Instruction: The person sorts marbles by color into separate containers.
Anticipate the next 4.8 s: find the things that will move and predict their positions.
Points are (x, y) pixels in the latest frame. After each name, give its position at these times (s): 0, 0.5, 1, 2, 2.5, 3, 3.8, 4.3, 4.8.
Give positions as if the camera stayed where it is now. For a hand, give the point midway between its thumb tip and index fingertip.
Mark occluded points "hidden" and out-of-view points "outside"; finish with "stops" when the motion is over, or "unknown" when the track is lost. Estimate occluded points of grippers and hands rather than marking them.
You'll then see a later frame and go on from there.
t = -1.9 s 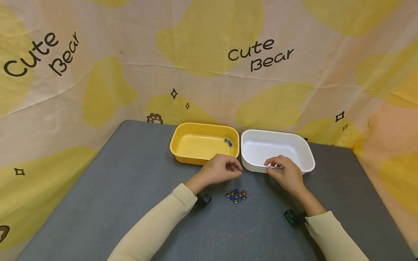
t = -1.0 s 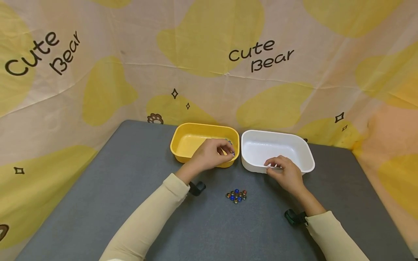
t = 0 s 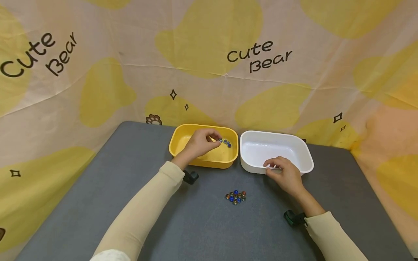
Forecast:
blue glass marble: (221, 141) (217, 139) (213, 140) (209, 145) (210, 141) (220, 141) stops
left hand: (219, 142) (215, 140) (212, 140) (208, 145) (207, 140) (203, 139) (211, 144) (221, 160) (231, 178)

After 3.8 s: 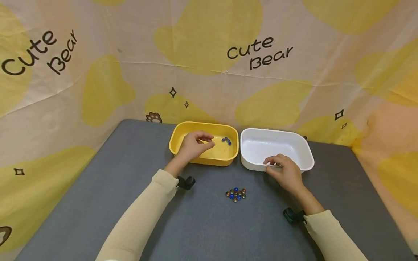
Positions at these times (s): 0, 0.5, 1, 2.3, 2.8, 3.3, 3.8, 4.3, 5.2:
blue glass marble: (236, 189) (236, 189) (236, 189) (237, 190) (237, 189) (237, 189) (238, 189) (239, 182) (233, 164)
left hand: (211, 142) (221, 157) (231, 176) (236, 191) (236, 191) (236, 191) (236, 190) (237, 183) (230, 166)

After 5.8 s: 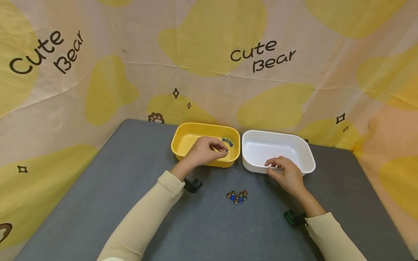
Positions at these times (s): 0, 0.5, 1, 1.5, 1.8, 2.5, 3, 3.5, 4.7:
blue glass marble: (227, 152) (222, 146) (220, 142) (213, 143) (212, 145) (210, 146) (216, 142) (228, 143) (228, 143)
left hand: (224, 153) (220, 147) (218, 142) (211, 143) (210, 144) (209, 146) (211, 141) (213, 141) (225, 166)

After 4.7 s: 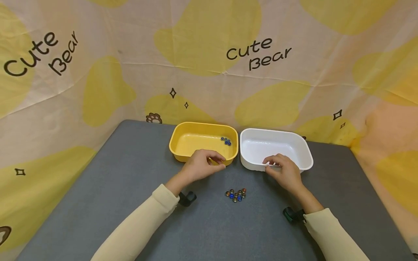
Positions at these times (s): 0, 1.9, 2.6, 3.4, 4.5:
blue glass marble: (231, 196) (232, 196) (232, 196) (233, 193) (229, 164)
left hand: (222, 165) (231, 198) (230, 198) (231, 196) (227, 165)

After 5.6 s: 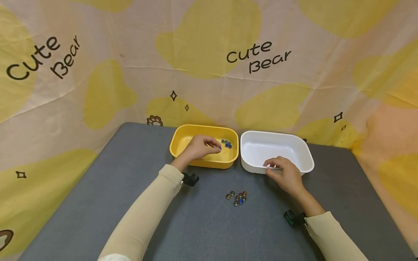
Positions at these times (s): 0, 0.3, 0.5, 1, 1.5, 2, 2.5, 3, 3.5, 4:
left hand: (218, 150) (218, 146) (217, 145) (215, 145) (214, 146) (213, 149) (213, 148) (214, 142) (217, 144) (224, 154)

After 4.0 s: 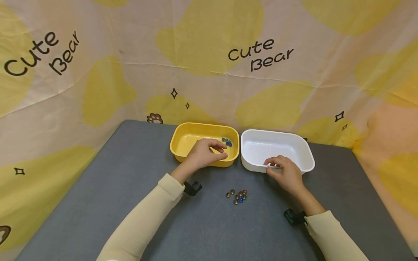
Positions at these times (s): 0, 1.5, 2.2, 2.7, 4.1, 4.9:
blue glass marble: (241, 199) (241, 199) (243, 199) (242, 199) (241, 183) (228, 154)
left hand: (225, 153) (241, 197) (241, 201) (242, 202) (239, 184) (226, 156)

